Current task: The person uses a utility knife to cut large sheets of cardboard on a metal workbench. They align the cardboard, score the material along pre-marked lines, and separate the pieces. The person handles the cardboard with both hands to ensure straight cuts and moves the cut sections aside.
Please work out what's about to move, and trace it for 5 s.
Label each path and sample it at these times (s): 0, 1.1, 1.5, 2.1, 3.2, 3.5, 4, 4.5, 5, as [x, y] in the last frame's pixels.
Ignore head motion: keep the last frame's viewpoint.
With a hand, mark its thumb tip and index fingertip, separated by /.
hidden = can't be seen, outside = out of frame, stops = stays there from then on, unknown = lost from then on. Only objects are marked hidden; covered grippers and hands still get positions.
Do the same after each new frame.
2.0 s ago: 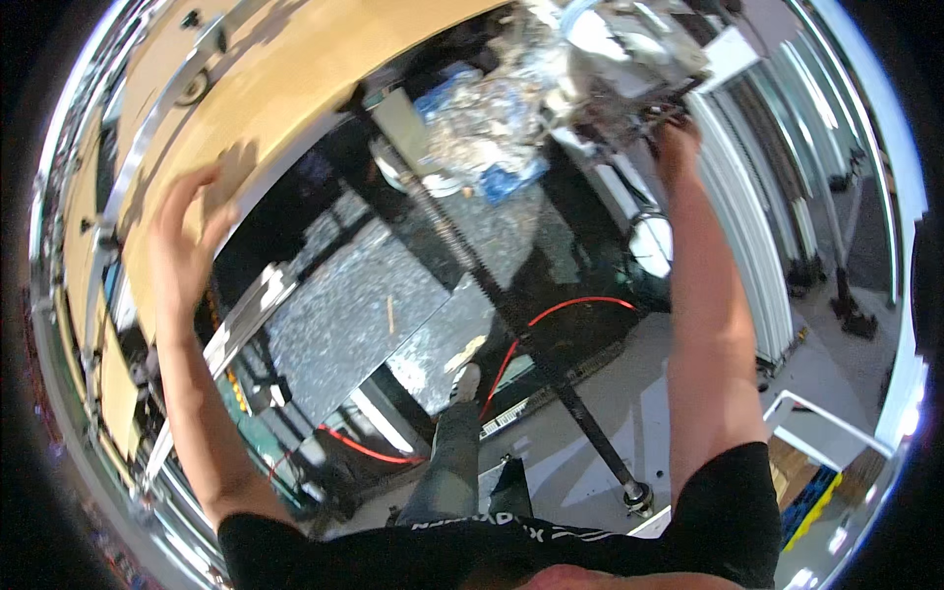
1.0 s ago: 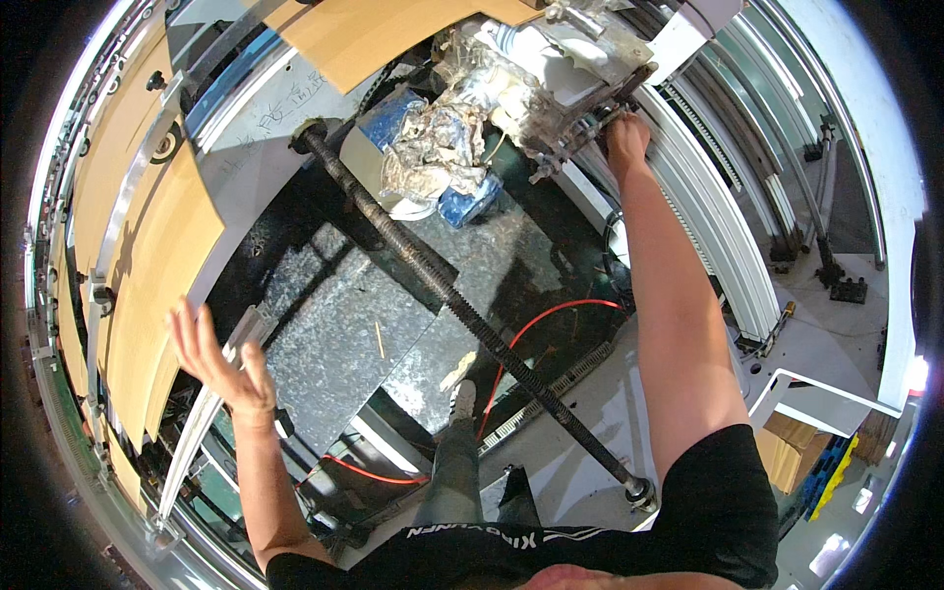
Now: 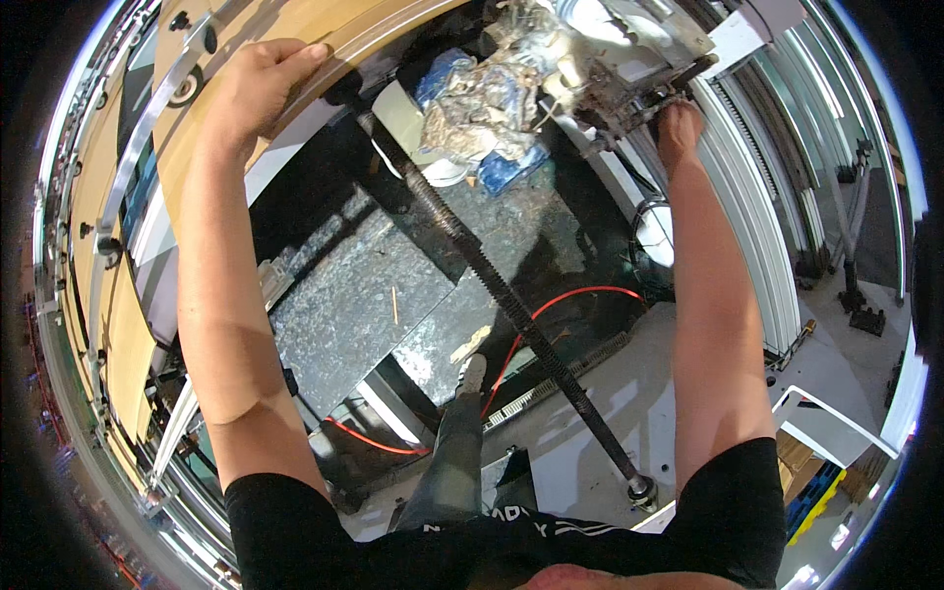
left hand: [322, 48]/[316, 71] [218, 306]/[162, 273] [220, 300]/[163, 269] [227, 271]/[178, 250] [485, 503]/[480, 478] [487, 491]/[477, 466] [484, 486]/[468, 462] [443, 470]/[441, 457] [400, 407]/[406, 384]
right hand: [665, 98]/[662, 106] [667, 95]/[661, 106] [673, 99]/[667, 106] [656, 350]/[667, 334] [615, 546]/[632, 531] [623, 548]/[637, 532] [641, 533]/[656, 525] [627, 536]/[636, 533] [658, 535]/[673, 546]

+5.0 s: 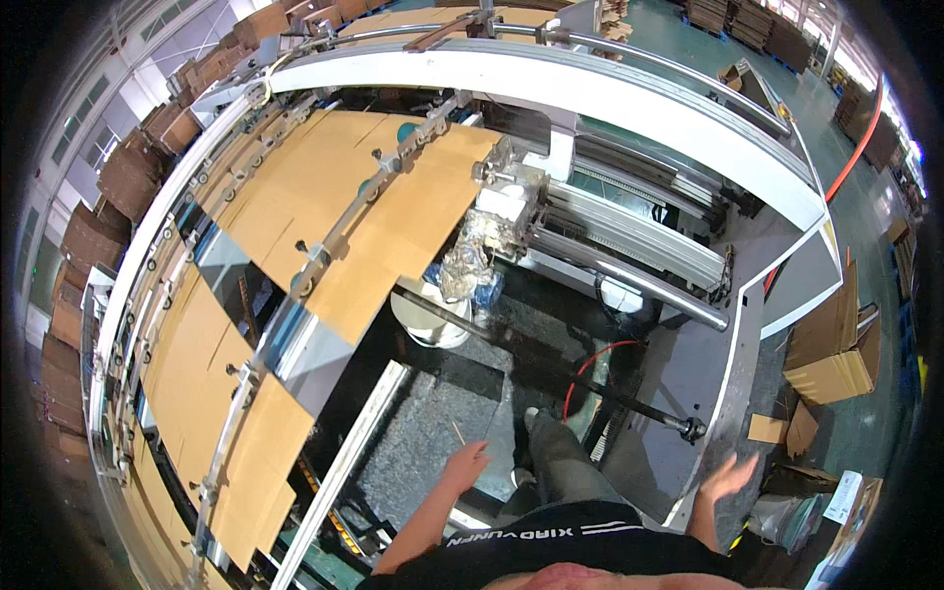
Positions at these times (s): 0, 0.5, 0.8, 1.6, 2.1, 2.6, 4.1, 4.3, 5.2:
left hand: [487, 458]/[485, 445] [369, 338]/[366, 316] [404, 85]/[405, 68] outside outside outside outside [486, 13]/outside [539, 69]/[539, 70]
right hand: [737, 456]/[758, 454] [551, 30]/[565, 5] [528, 58]/[554, 64] [530, 60]/[549, 57] [530, 58]/[548, 55] [529, 59]/[548, 57] [532, 59]/[551, 58] [530, 59]/[548, 59] [533, 60]/[550, 51]

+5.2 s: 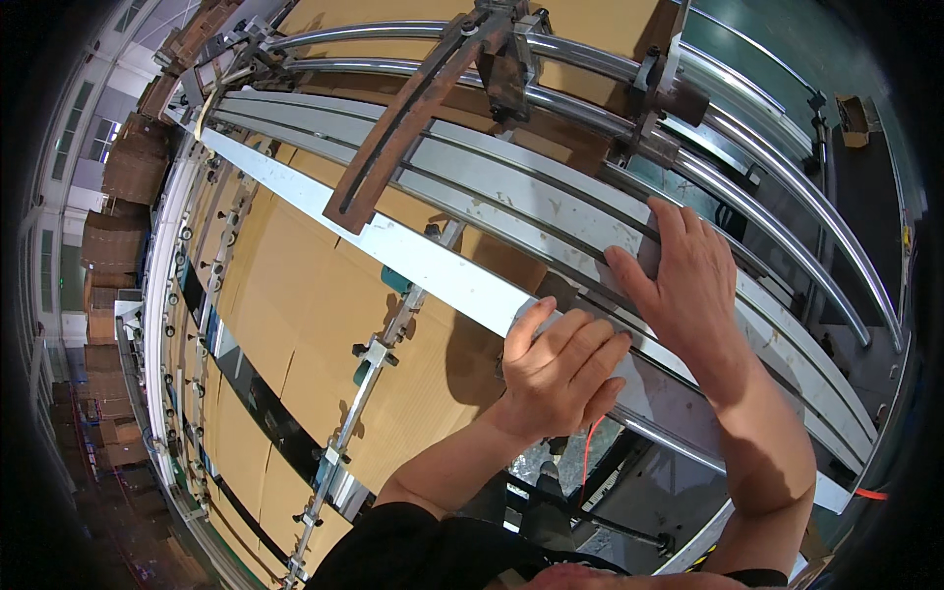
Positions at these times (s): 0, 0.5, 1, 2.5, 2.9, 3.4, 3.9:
left hand: [621, 372]/[622, 337] [642, 326]/[644, 310] [625, 233]/[623, 192] [628, 569]/[648, 565] [630, 578]/[643, 569] outside outside
right hand: [619, 254]/[660, 207] [640, 211]/[670, 179] [656, 546]/[677, 545] [627, 577]/[654, 563] outside/[625, 589] outside outside

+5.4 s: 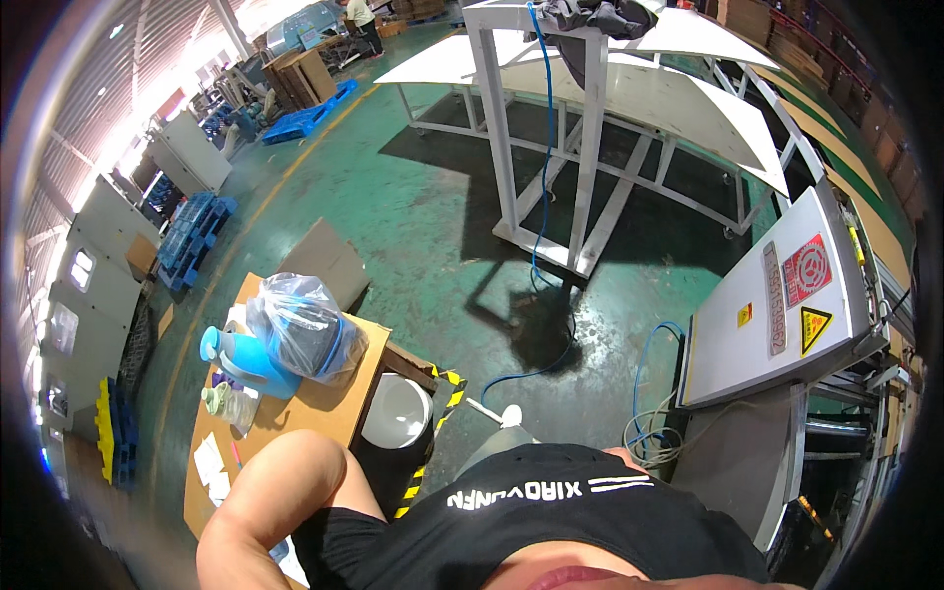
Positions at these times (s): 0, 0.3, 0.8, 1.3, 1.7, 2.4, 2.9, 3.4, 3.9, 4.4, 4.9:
right hand: [599, 461]/[595, 459] [587, 446]/[585, 447] [585, 435]/[588, 438] [599, 414]/[597, 417] [614, 383]/[612, 387] [661, 291]/[661, 296] [697, 244]/[698, 249] [735, 245]/[734, 250] [769, 291]/[768, 297] [804, 261]/[803, 267] [796, 223]/[794, 226]

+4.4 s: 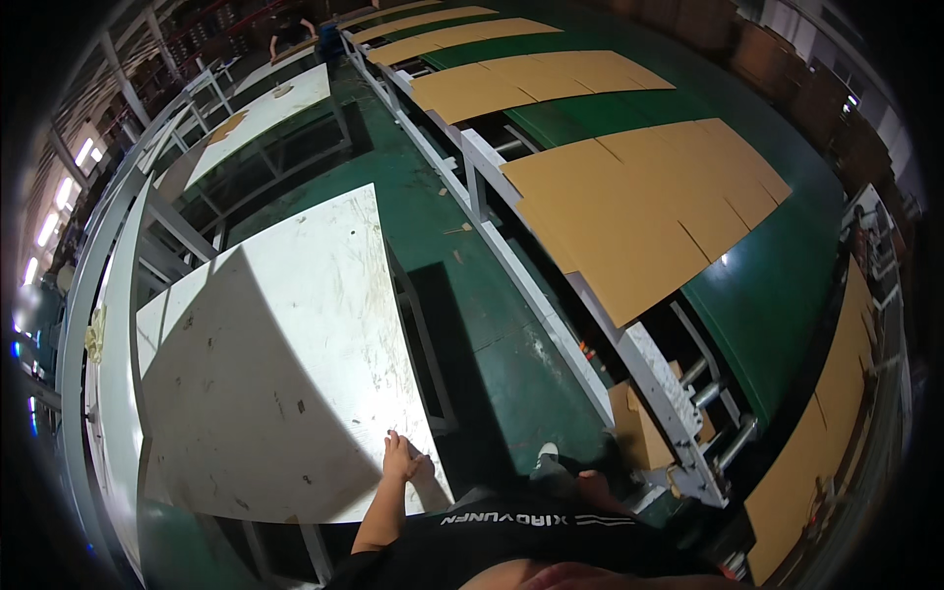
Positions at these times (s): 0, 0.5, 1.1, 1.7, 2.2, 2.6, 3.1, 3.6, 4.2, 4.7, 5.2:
large brown slotted cardboard sheet: [465, 37] [465, 37] [465, 37] [465, 37] [465, 37] [465, 37] [465, 37] [396, 30] [381, 57] [341, 78] [312, 95]
left hand: [426, 456]/[404, 436] [431, 462]/[409, 448] [390, 326]/[379, 323] [374, 277]/[354, 288] [340, 194]/[332, 199] [337, 134]/[334, 136] [311, 129]/[311, 132] [321, 92]/[323, 93] [337, 67]/[339, 69] [295, 105]/[298, 109] [261, 131]/[258, 131]
right hand: [574, 480]/[578, 478] [536, 381]/[537, 381] [481, 255]/[481, 255] [435, 172]/[438, 173] [406, 129]/[407, 130] [374, 119]/[375, 121] [394, 62]/[397, 53] [379, 42]/[380, 38] [400, 65]/[402, 70] [351, 84]/[355, 87] [303, 114]/[305, 118]

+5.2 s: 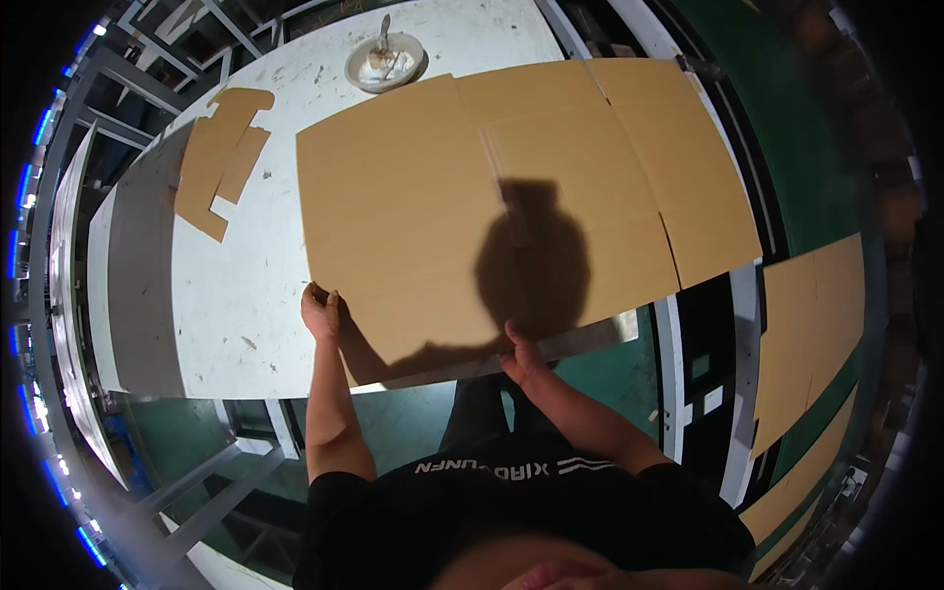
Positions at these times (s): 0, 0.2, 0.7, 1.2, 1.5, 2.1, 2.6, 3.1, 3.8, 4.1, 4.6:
large brown slotted cardboard sheet: [524, 214] [487, 228] [507, 225] [456, 231] [449, 233] [451, 234] [457, 224] [456, 232] [506, 220] [500, 222] [476, 225]
large brown slotted cardboard sheet: [804, 479] [804, 479] [804, 479] [804, 479] [804, 479] [804, 479] [804, 479] [804, 479] [804, 479] [804, 479] [861, 334]
left hand: [338, 297]/[324, 287] [437, 348]/[430, 322] [475, 355]/[478, 342] [482, 353]/[483, 339] [490, 362]/[486, 333] [266, 244]/[285, 250] [284, 240]/[286, 265] [509, 361]/[506, 330] [489, 355]/[489, 338] [472, 345]/[476, 334] [488, 347]/[493, 327]
right hand: [507, 324]/[504, 319] [485, 376]/[479, 374] [692, 268]/[696, 264] [539, 334]/[526, 314] [533, 345]/[524, 323] [590, 179]/[595, 172] [592, 179]/[608, 177] [602, 191]/[625, 190] [713, 308]/[739, 293] [761, 358]/[775, 342] [864, 388]/[871, 337]

